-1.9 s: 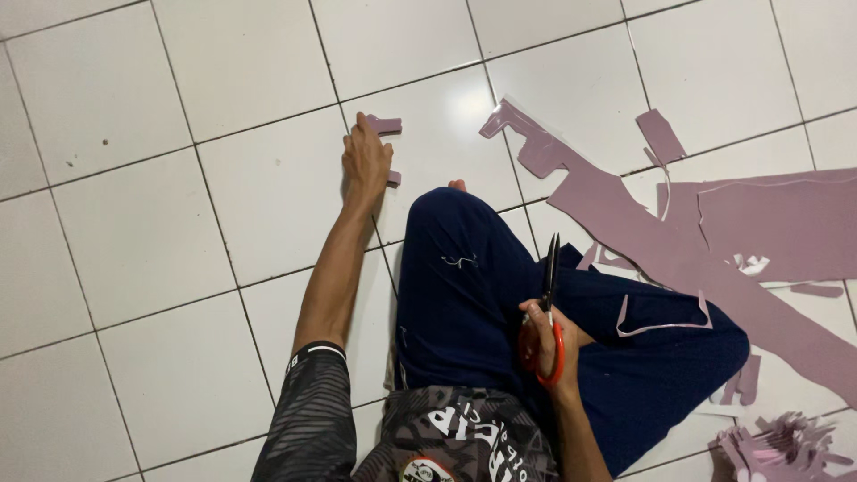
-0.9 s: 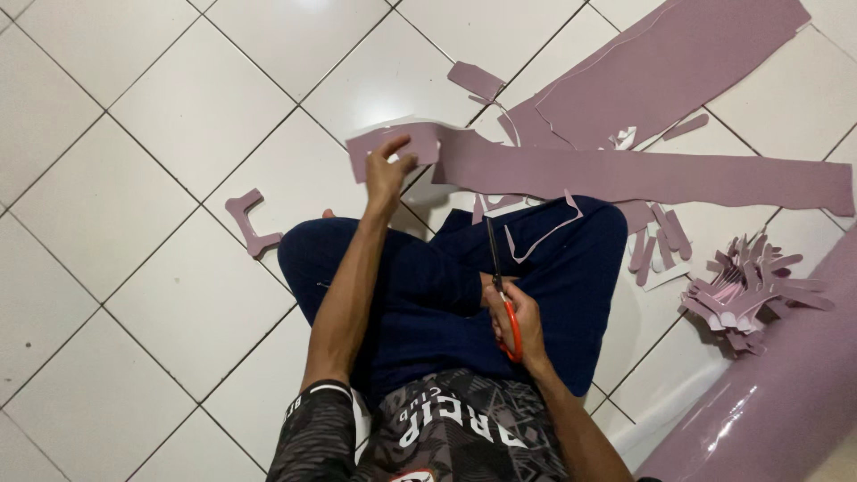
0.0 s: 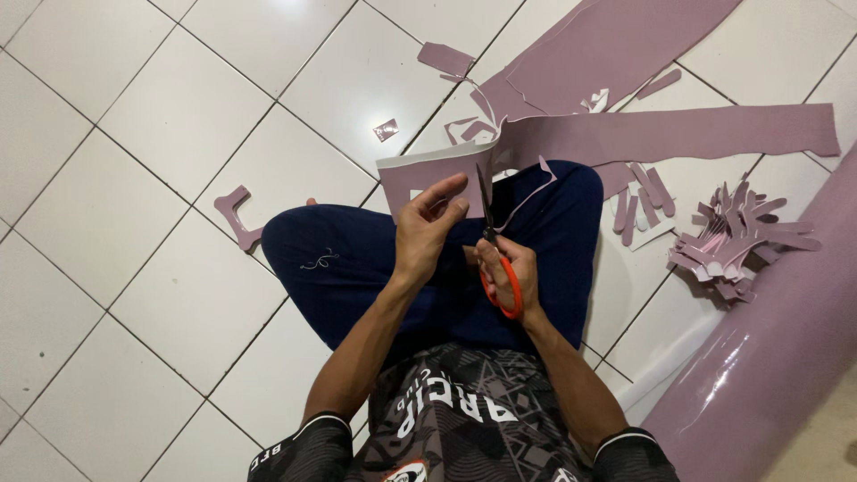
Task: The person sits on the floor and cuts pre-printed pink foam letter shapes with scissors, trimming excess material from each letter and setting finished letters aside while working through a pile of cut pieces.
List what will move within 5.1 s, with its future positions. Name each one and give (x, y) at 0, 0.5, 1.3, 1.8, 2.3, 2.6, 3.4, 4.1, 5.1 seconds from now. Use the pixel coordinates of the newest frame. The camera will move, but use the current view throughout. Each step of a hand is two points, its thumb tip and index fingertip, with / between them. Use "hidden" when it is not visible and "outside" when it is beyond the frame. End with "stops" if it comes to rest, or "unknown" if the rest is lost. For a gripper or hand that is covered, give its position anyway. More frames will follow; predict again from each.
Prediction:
orange-handled scissors: (491, 241) (507, 228) (543, 215) (501, 244) (503, 238) (507, 238) (487, 244) (484, 242) (496, 236)
pink C-shaped foam letter: hidden (432, 189) (468, 232) (415, 136) (425, 140) (424, 137) (478, 134) (479, 132) (469, 157)
left hand: (465, 203)/(461, 178) (472, 220)/(471, 194) (462, 246)/(462, 243) (447, 171)/(445, 158) (457, 181)/(457, 160) (455, 183)/(448, 155) (453, 176)/(443, 127) (447, 171)/(441, 130) (456, 198)/(454, 192)
right hand: (481, 241)/(477, 259) (499, 230)/(490, 244) (509, 225)/(522, 200) (500, 251)/(479, 247) (502, 244)/(481, 244) (502, 244)/(487, 255) (479, 253)/(467, 238) (471, 248)/(468, 256) (486, 243)/(465, 245)

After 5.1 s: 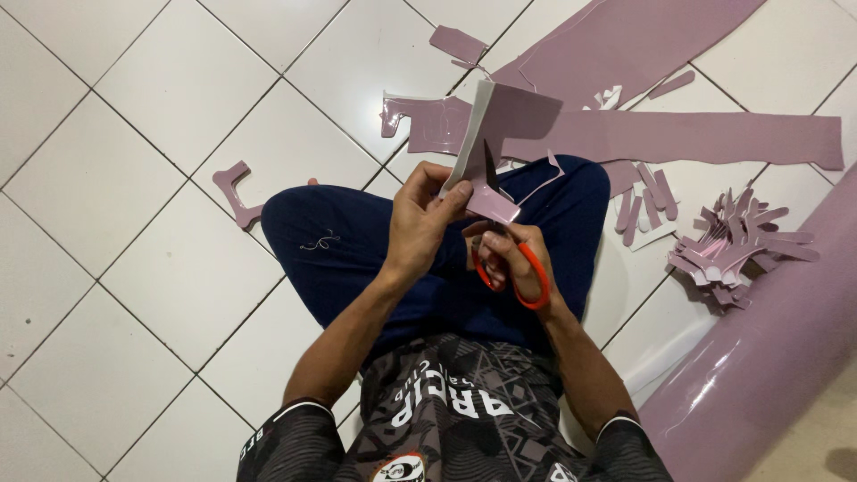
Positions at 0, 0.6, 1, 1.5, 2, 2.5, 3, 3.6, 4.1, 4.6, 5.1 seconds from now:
orange-handled scissors: (501, 228) (495, 227) (494, 228) (498, 235) (502, 246) (499, 223) (494, 218) (495, 228) stops
pink C-shaped foam letter: (479, 145) (472, 148) (472, 149) (473, 165) (477, 178) (477, 221) (487, 227) (518, 201) (506, 212) (433, 233) (419, 235)
left hand: (463, 186)/(462, 180) (468, 182)/(468, 146) (473, 185)/(468, 146) (468, 181)/(464, 144) (478, 192)/(472, 151) (464, 183)/(467, 160) (463, 187)/(463, 168) (467, 184)/(465, 169) (457, 178)/(460, 167) (450, 177)/(441, 177) (458, 189)/(452, 184)
right hand: (490, 234)/(469, 235) (486, 235)/(469, 237) (484, 234)/(469, 243) (480, 235)/(475, 245) (485, 232)/(476, 248) (490, 253)/(485, 253) (489, 234)/(472, 241) (480, 223)/(467, 229) (488, 225)/(476, 238) (486, 241)/(479, 240) (490, 241)/(481, 231)

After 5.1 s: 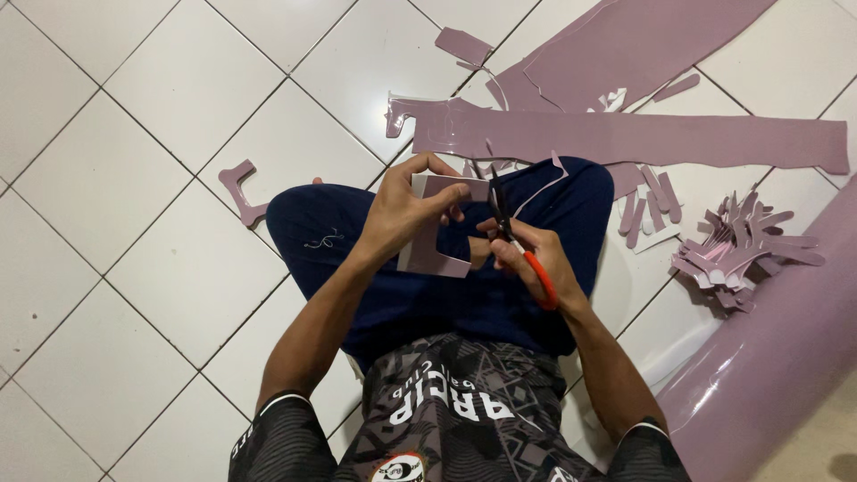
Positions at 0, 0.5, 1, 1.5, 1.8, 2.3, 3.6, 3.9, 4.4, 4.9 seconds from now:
orange-handled scissors: (505, 230) (502, 232) (518, 222) (547, 212) (510, 231) (500, 232) (509, 228) (512, 226) (515, 231) (506, 230)
pink C-shaped foam letter: (423, 234) (418, 239) (483, 260) (449, 213) (426, 147) (431, 154) (450, 196) (455, 198) (451, 179) (450, 167)
left hand: (463, 190)/(457, 184) (468, 194)/(461, 190) (483, 204)/(478, 203) (496, 233)/(493, 203) (463, 171)/(460, 169) (472, 178)/(466, 173) (486, 191)/(482, 181) (491, 195)/(485, 186) (482, 199)/(482, 201) (486, 201)/(469, 191)
right hand: (494, 241)/(485, 232) (492, 246)/(482, 234) (508, 222)/(485, 230) (511, 214)/(521, 199) (499, 241)/(492, 231) (495, 244)/(483, 234) (498, 232)/(493, 248) (497, 229)/(490, 237) (503, 235)/(493, 240) (492, 233)/(482, 225)

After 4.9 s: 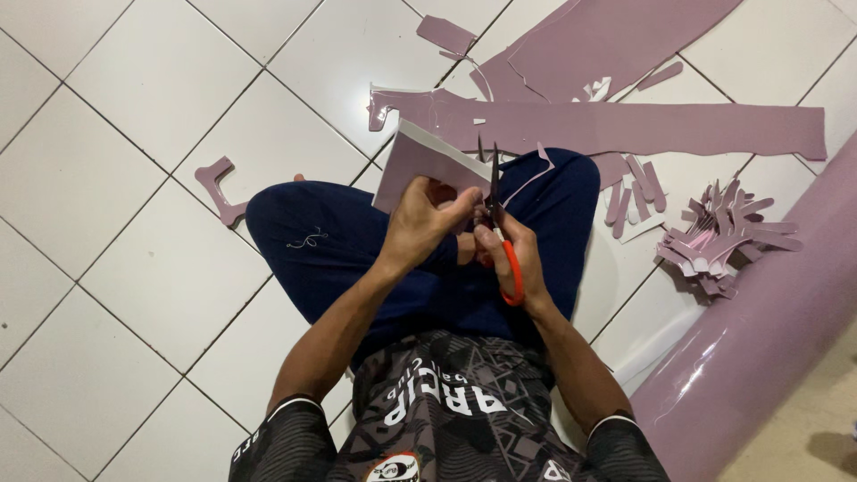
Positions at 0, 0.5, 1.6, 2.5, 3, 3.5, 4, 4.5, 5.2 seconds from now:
pink C-shaped foam letter: (435, 161) (445, 132) (474, 152) (476, 171) (483, 212) (482, 215) (489, 220) (461, 222) (443, 202)
left hand: (473, 194)/(456, 185) (460, 193)/(449, 151) (467, 194)/(464, 166) (474, 180)/(451, 144) (469, 189)/(457, 158) (467, 186)/(463, 160) (474, 195)/(470, 171) (465, 191)/(450, 134) (468, 188)/(452, 148)
right hand: (480, 227)/(469, 218) (478, 233)/(465, 234) (480, 239)/(467, 241) (479, 238)/(468, 246) (475, 233)/(467, 223) stops

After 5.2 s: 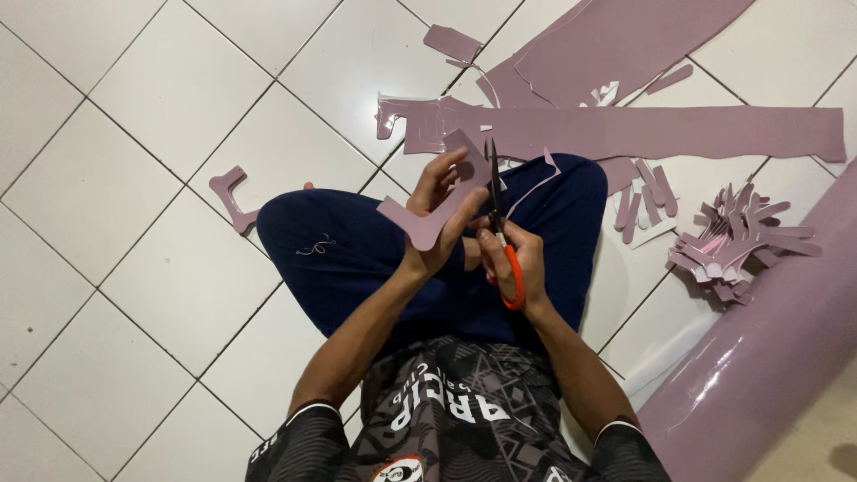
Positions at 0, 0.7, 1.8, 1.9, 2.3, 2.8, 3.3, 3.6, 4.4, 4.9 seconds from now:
orange-handled scissors: (497, 225) (503, 226) (505, 229) (508, 228) (510, 226) (420, 253) (410, 253) (407, 250) (573, 242) (576, 240)
pink C-shaped foam letter: (450, 209) (438, 197) (449, 207) (450, 208) (454, 209) (216, 213) (224, 204) (239, 201) stops
left hand: (475, 195)/(458, 156) (471, 192)/(467, 156) (479, 195)/(483, 176) (482, 195)/(485, 176) (487, 197)/(489, 177) (226, 195)/(235, 207) (234, 183)/(218, 198) (237, 192)/(220, 193) (432, 139)/(396, 131) (503, 107)/(497, 104)
right hand: (484, 231)/(471, 231) (492, 232)/(476, 229) (499, 235)/(494, 260) (499, 234)/(496, 260) (497, 230)/(485, 245) (409, 258)/(407, 270) (401, 259)/(400, 270) (399, 258)/(399, 269) (561, 239)/(549, 246) (566, 239)/(551, 243)

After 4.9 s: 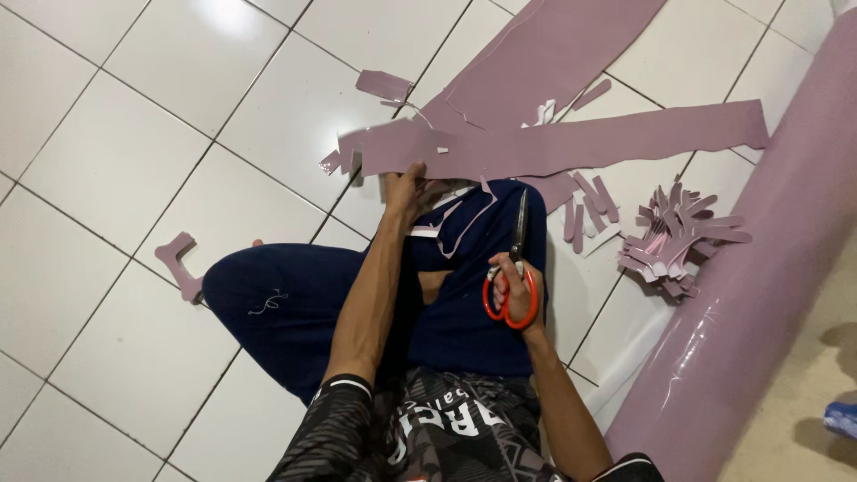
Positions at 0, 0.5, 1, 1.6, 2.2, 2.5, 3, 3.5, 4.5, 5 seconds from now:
orange-handled scissors: (516, 258) (506, 271) (481, 262) (478, 260) (477, 279) (461, 265) (456, 260) (456, 261) (471, 263) (470, 260)
long pink foam strip: (569, 146) (558, 161) (553, 178) (553, 185) (526, 128) (525, 143) (515, 149) (522, 148) (563, 152) (566, 155)
left hand: (425, 143)/(422, 140) (467, 167)/(465, 180) (459, 214)/(454, 203) (459, 214)/(456, 207) (414, 153)/(413, 152) (418, 211)/(414, 207) (412, 227)/(408, 218) (413, 235)/(409, 223) (441, 209)/(441, 174) (442, 214)/(441, 175)
right hand: (505, 259)/(493, 264) (495, 274)/(482, 275) (477, 264)/(461, 253) (473, 260)/(461, 276) (474, 286)/(458, 291) (462, 271)/(442, 268) (459, 268)/(437, 261) (456, 271)/(446, 280) (463, 274)/(451, 264) (458, 271)/(458, 279)

